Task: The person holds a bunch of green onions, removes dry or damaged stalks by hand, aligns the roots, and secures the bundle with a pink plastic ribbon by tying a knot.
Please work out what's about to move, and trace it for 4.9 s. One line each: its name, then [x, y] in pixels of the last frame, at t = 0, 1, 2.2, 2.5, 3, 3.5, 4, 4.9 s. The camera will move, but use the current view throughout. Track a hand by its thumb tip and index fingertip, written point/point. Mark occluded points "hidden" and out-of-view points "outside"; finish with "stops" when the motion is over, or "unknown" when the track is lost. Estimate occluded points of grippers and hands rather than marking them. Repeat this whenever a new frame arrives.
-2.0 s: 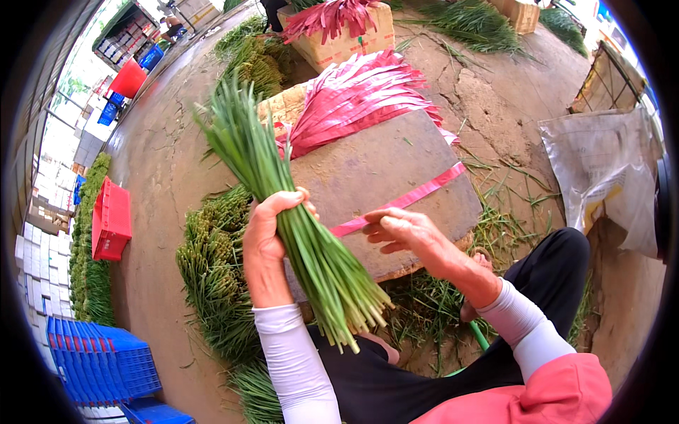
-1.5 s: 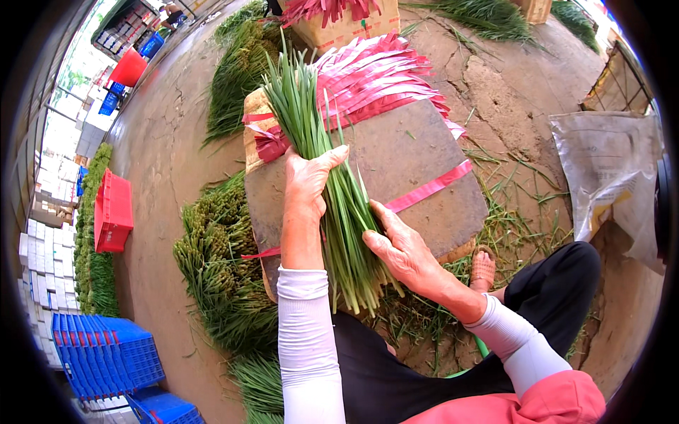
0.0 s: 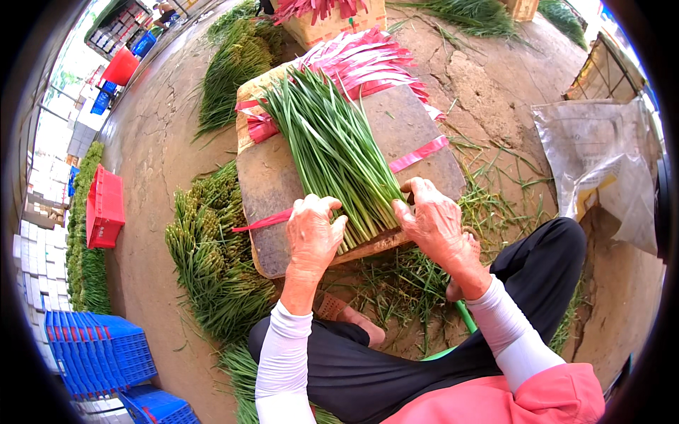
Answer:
bunch of green onions: [334, 159] [337, 153] [337, 153] [337, 153] [337, 153] [336, 157] [321, 153] [322, 149]
left hand: [339, 219]/[335, 206] [326, 223]/[325, 220] [311, 219]/[314, 220] [314, 242]/[316, 240] [355, 215]/[356, 194] [343, 201]/[288, 187] [358, 206]/[296, 179] [360, 213]/[298, 178]
right hand: [399, 203]/[410, 191] [349, 217]/[341, 205] [352, 236]/[361, 233] [334, 242]/[331, 229] [418, 261]/[422, 258] [384, 202]/[393, 200] [378, 269]/[385, 260] [375, 237]/[371, 237]

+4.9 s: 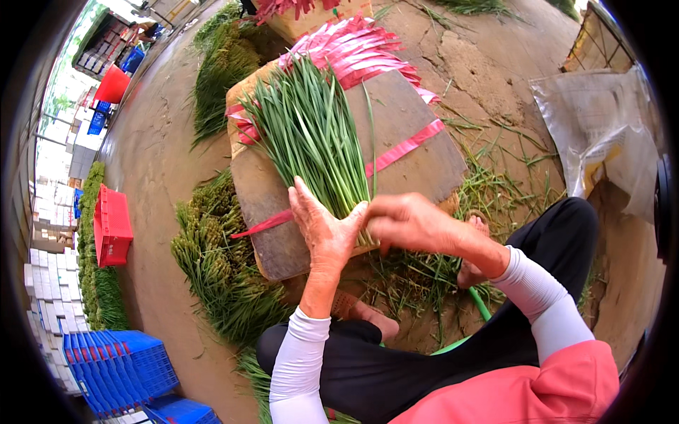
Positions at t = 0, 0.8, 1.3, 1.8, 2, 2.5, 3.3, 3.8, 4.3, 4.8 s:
bunch of green onions: [315, 144] [315, 159] [310, 143] stops
bunch of green onions: hidden hidden hidden hidden hidden hidden [192, 261] [208, 302] [218, 298] [219, 300]
left hand: [360, 207]/[293, 177] [318, 197]/[275, 177] [312, 218]/[299, 204] [319, 236]/[304, 217] [279, 264]/[260, 250] [210, 285]/[211, 281] [203, 294]/[215, 286] [211, 288]/[229, 280] [225, 283]/[229, 283] [231, 280]/[234, 280]
right hand: [376, 232]/[373, 232] [379, 191]/[374, 192] [330, 234]/[326, 230] [306, 191]/[297, 187] [282, 197]/[274, 191] [200, 256]/[180, 248] [199, 243]/[197, 238] [234, 292]/[225, 287] [198, 274]/[198, 268] [211, 282]/[217, 277]

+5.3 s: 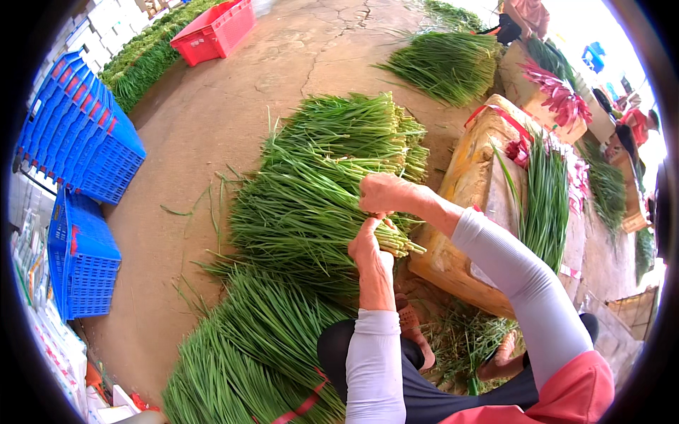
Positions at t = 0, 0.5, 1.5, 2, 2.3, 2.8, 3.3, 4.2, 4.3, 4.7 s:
bunch of green onions: [331, 212] [324, 217] [321, 207] [418, 171] [562, 169] [657, 237] [631, 222] [644, 243] [644, 237] [626, 237]
left hand: [379, 211]/[376, 211] [366, 216]/[366, 220] [355, 224]/[356, 212] [459, 228]/[456, 211] [546, 268]/[546, 249] [613, 304]/[621, 260] [609, 269]/[614, 246] [624, 283]/[637, 234] [627, 277]/[637, 232] [633, 246]/[635, 208]
right hand: [365, 204]/[376, 208] [389, 211]/[396, 213] [375, 198]/[358, 175] [479, 170]/[442, 178] [592, 191]/[559, 178] unknown

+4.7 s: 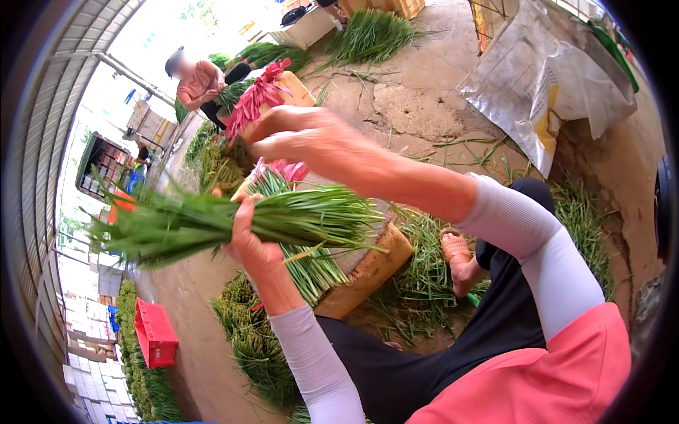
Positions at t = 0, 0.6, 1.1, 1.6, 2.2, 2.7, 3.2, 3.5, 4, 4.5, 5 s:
bunch of green onions: [242, 220] [325, 282] [326, 297] [327, 303] [320, 299] [317, 295] [322, 293] [322, 290] [312, 292] [309, 287] [306, 287]
left hand: [254, 200]/[227, 191] [262, 293]/[263, 287] [273, 304]/[270, 297] [268, 315]/[269, 308] [267, 311]/[272, 306] [268, 313]/[276, 300] [269, 309]/[278, 298] [267, 311]/[273, 299] [267, 315]/[270, 308] [264, 319]/[267, 312] [256, 318]/[259, 312]
right hand: [268, 145]/[261, 145] [392, 237]/[396, 219] [387, 252]/[386, 245] [425, 219]/[420, 202] [439, 234]/[434, 213] [421, 216]/[422, 227] [402, 256]/[391, 250] [424, 218]/[425, 227] [402, 259]/[402, 255] [393, 271]/[395, 264] [392, 277]/[381, 272]

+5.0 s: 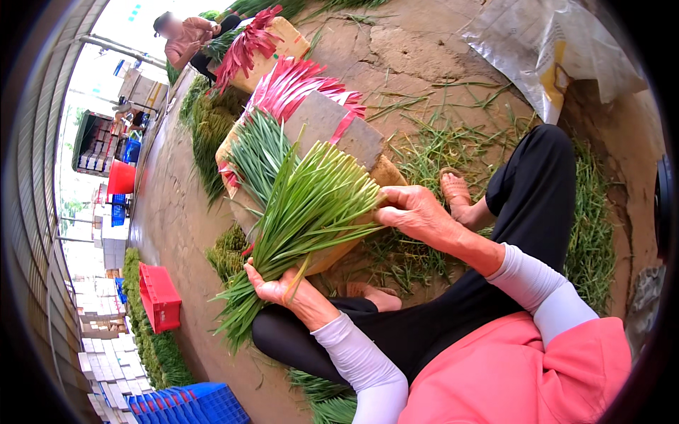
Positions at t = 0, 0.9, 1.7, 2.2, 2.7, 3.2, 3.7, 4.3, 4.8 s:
left hand: [242, 263]/[244, 255] [239, 270]/[238, 261] [245, 256]/[247, 250] [238, 264]/[243, 255] [235, 274]/[237, 266] [237, 270]/[238, 264] [232, 277]/[235, 268] [236, 276]/[234, 267] [237, 274]/[236, 267]
right hand: [381, 210]/[370, 206] [416, 167]/[409, 161] [358, 205]/[354, 196] [436, 166]/[439, 164] [370, 201]/[376, 195] [359, 198]/[356, 199] [379, 206]/[368, 196] [349, 220]/[346, 215] [343, 210]/[343, 203]

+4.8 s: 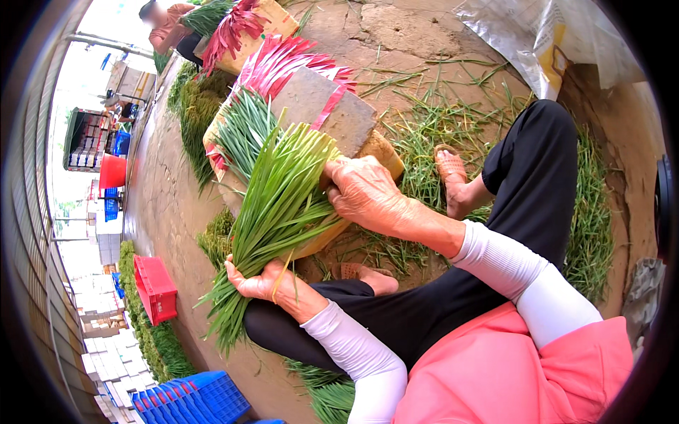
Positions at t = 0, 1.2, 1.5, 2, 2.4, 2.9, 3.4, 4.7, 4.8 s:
bunch of green onions: [273, 216] [271, 229] [280, 223] [280, 226] [276, 223] [275, 225] [288, 226] [287, 232] [290, 232]
left hand: [226, 260]/[225, 253] [220, 264]/[224, 258] [225, 266]/[225, 256] [224, 269]/[224, 258] [224, 272]/[225, 257] [230, 266]/[234, 248] [232, 262]/[238, 245] [227, 270]/[231, 253] [227, 269]/[231, 253]
right hand: [334, 188]/[334, 180] [350, 179]/[359, 177] [413, 134]/[418, 129] [375, 180]/[380, 178] [427, 126]/[424, 113] [306, 181]/[311, 162] [364, 120]/[357, 123] [356, 160]/[342, 140] [347, 167]/[346, 160]

